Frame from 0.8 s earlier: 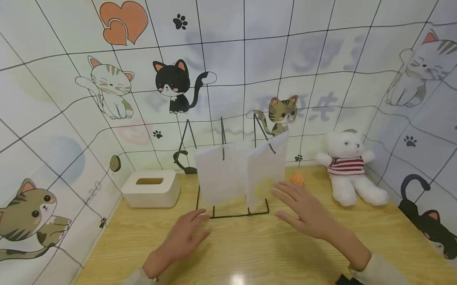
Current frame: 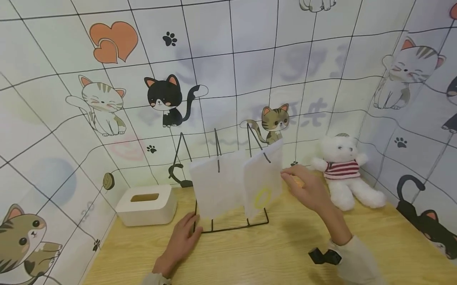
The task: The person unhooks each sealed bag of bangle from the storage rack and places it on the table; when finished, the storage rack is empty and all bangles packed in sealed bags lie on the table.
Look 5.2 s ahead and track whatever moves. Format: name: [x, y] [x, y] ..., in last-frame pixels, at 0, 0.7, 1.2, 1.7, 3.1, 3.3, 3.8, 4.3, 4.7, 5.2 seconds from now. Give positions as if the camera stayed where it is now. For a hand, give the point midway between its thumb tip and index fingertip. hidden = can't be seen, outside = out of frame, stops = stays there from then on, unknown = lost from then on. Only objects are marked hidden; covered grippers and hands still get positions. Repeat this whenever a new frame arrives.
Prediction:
sealed bag with yellow bangle: [263, 180] [263, 180] [263, 180] [263, 180] [264, 180] [266, 179] [265, 180] [268, 179] [269, 179] [272, 179]
right hand: [286, 177] [305, 143] [296, 144] [289, 146] [291, 150] [292, 149] [290, 151] [291, 149] stops

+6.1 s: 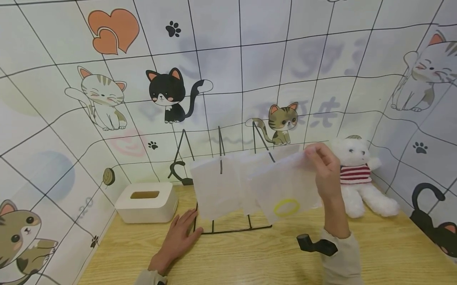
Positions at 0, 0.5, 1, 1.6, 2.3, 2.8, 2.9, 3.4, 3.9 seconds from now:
sealed bag with yellow bangle: [286, 187] [286, 190] [301, 213] [317, 246] [318, 252] [325, 263] [324, 265] [323, 271] [323, 271]
right hand: [310, 151] [313, 154] [317, 181] [339, 205] [337, 204] [328, 220] [326, 224] [326, 242] [328, 243]

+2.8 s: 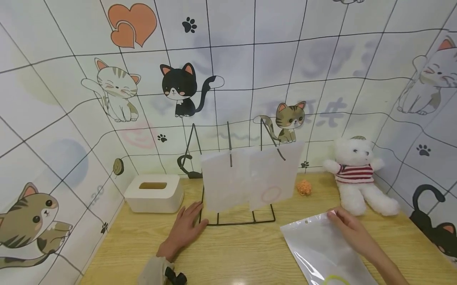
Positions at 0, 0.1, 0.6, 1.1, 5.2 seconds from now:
right hand: [332, 216] [329, 220] [328, 237] [330, 238] unknown

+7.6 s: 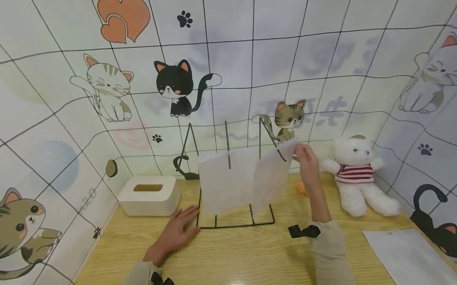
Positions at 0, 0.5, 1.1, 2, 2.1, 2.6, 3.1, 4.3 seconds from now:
sealed bag with pink bangle: [273, 176] [273, 175] [275, 175] [280, 177] [281, 176] [287, 178] [292, 182] [294, 187]
right hand: [297, 146] [292, 152] [298, 150] [305, 150] [305, 150] [310, 153] [315, 154] [318, 158]

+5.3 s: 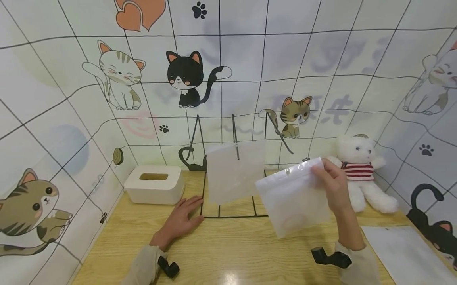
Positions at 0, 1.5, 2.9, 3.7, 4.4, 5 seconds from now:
sealed bag with pink bangle: [295, 196] [286, 216] [320, 250] [342, 256] [345, 255] [346, 254]
right hand: [315, 167] [301, 179] [343, 222] [358, 231] stops

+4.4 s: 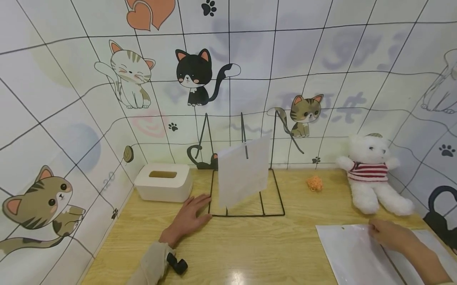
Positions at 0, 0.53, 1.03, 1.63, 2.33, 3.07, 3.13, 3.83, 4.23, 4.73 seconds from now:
right hand: [374, 232] [374, 232] [372, 232] [370, 229] [352, 219] [319, 208] [316, 205] [285, 172] [282, 155] [271, 158]

